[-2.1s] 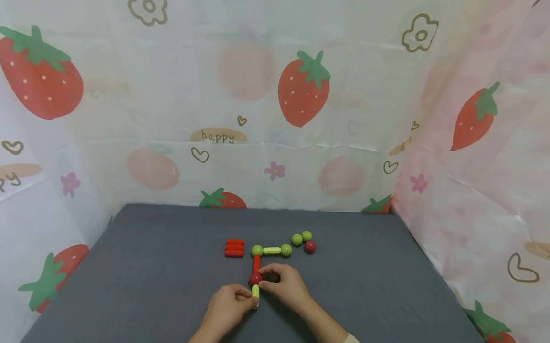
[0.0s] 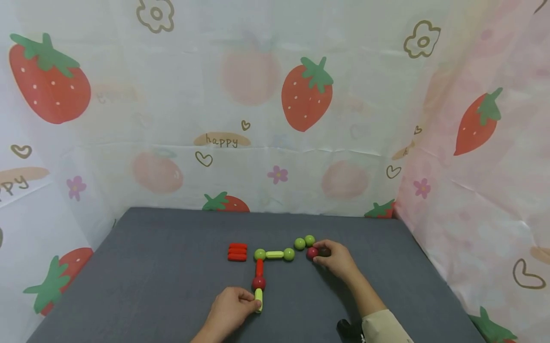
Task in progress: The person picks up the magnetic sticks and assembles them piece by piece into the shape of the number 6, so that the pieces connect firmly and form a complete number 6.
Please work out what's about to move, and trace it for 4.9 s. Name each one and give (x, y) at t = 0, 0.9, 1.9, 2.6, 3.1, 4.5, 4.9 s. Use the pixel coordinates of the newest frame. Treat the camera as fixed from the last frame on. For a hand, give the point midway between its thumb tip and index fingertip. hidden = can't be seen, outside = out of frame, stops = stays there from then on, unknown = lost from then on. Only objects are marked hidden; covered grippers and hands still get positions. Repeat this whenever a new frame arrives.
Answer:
red magnetic ball: (313, 253) (305, 265) (274, 301) (267, 306) stops
lime green magnetic stick: (259, 300) (260, 297) (263, 288) stops
left hand: (257, 295) (260, 289) (260, 282) (260, 281) (260, 281) (256, 281) (248, 263)
right hand: (308, 248) (300, 259) (271, 291) (265, 297) stops

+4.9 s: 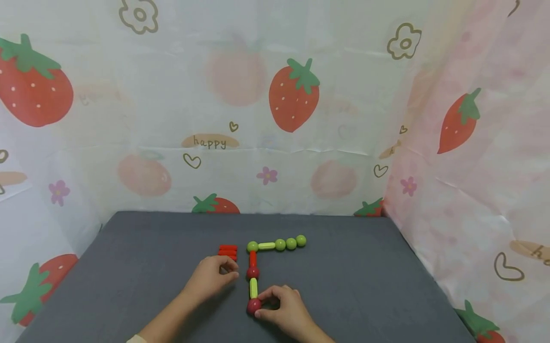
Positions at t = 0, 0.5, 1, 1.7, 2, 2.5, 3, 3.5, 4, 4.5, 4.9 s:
red magnetic stick: (230, 258) (230, 258) (227, 260) (227, 260) (225, 265) (223, 285) (229, 310) (243, 327) (256, 332) (262, 331) (262, 331)
left hand: (238, 265) (225, 253) (224, 254) (223, 255) (222, 260) (220, 279) (226, 301) (237, 316) (247, 320) (253, 320) (253, 318)

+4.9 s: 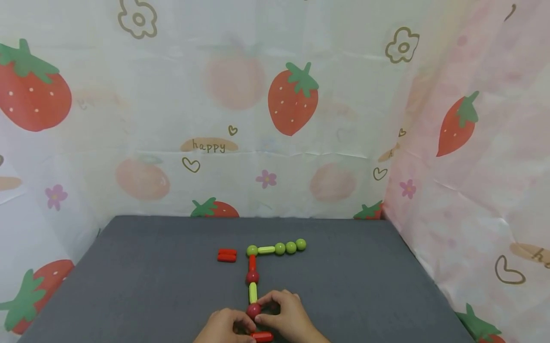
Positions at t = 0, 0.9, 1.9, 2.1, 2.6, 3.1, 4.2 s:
red magnetic stick: (262, 337) (261, 337) (261, 338) (261, 337) (261, 337) (261, 329) (270, 309)
left hand: (253, 323) (251, 302) stops
right hand: (255, 301) (254, 301) (261, 316) (259, 320) (259, 323) (258, 315) (266, 298)

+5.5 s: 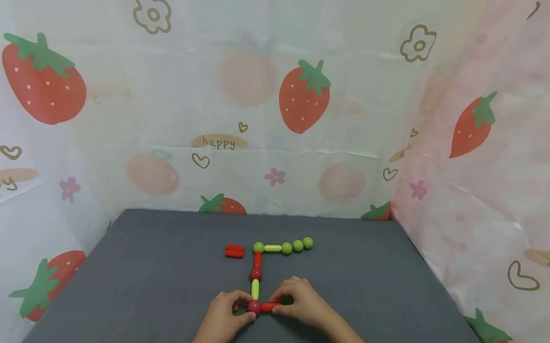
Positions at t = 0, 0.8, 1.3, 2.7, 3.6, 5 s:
left hand: (253, 298) (257, 296) (266, 299) (268, 303) stops
right hand: (267, 297) (267, 298) (268, 299) (279, 284) (291, 240) (290, 240)

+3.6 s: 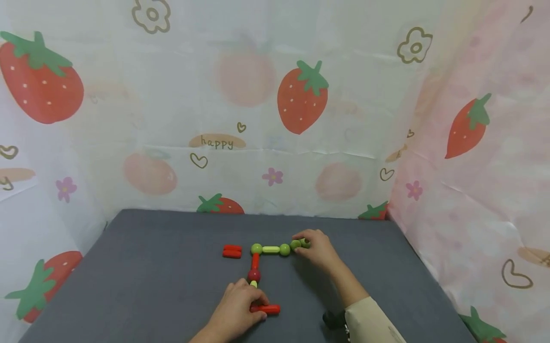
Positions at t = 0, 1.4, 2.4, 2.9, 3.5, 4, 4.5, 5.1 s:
green magnetic ball: (296, 246) (293, 246) (290, 283) (288, 298) (287, 305) (286, 308) stops
left hand: (266, 303) (266, 303) (266, 303) (266, 303) (266, 303) (265, 302) (265, 304) (261, 283)
right hand: (289, 240) (288, 240) (285, 274) (283, 288) (282, 295) stops

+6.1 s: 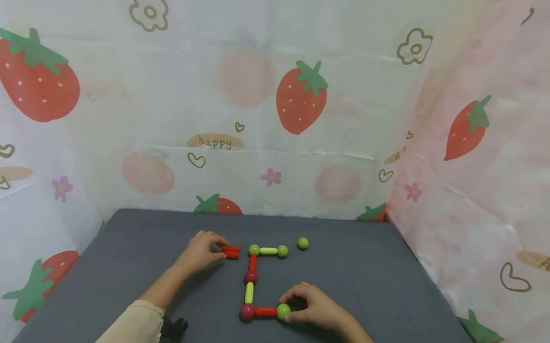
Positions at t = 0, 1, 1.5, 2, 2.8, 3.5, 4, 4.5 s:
red magnetic stick: (230, 255) (230, 255) (230, 252) (238, 253) (261, 266) (267, 278) stops
left hand: (228, 245) (226, 249) (226, 247) (234, 247) (257, 260) (262, 271) stops

